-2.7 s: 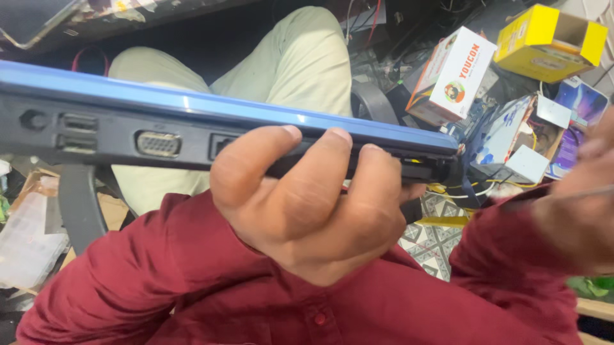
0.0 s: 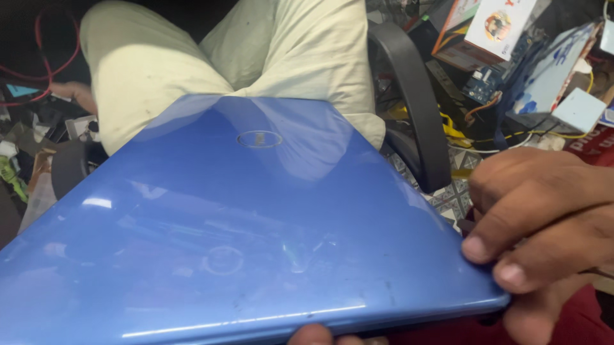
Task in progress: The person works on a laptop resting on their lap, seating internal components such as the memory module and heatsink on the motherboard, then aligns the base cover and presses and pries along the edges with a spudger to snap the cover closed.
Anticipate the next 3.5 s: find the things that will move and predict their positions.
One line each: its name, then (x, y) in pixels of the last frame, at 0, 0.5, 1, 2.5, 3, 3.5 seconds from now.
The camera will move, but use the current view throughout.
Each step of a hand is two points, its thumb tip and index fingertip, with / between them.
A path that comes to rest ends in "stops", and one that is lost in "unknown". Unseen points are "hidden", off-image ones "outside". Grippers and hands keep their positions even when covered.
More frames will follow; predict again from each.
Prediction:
blue Dell laptop: (251, 206) (259, 207) (245, 200) hidden hidden (229, 169)
thin metal spudger: hidden (604, 278) hidden (300, 82) (298, 82) (294, 84)
right hand: (539, 338)/(511, 265) (531, 344)/(504, 264) (434, 65)/(404, 72) (307, 97)/(308, 78) (308, 96)/(308, 79) (308, 85)/(309, 59)

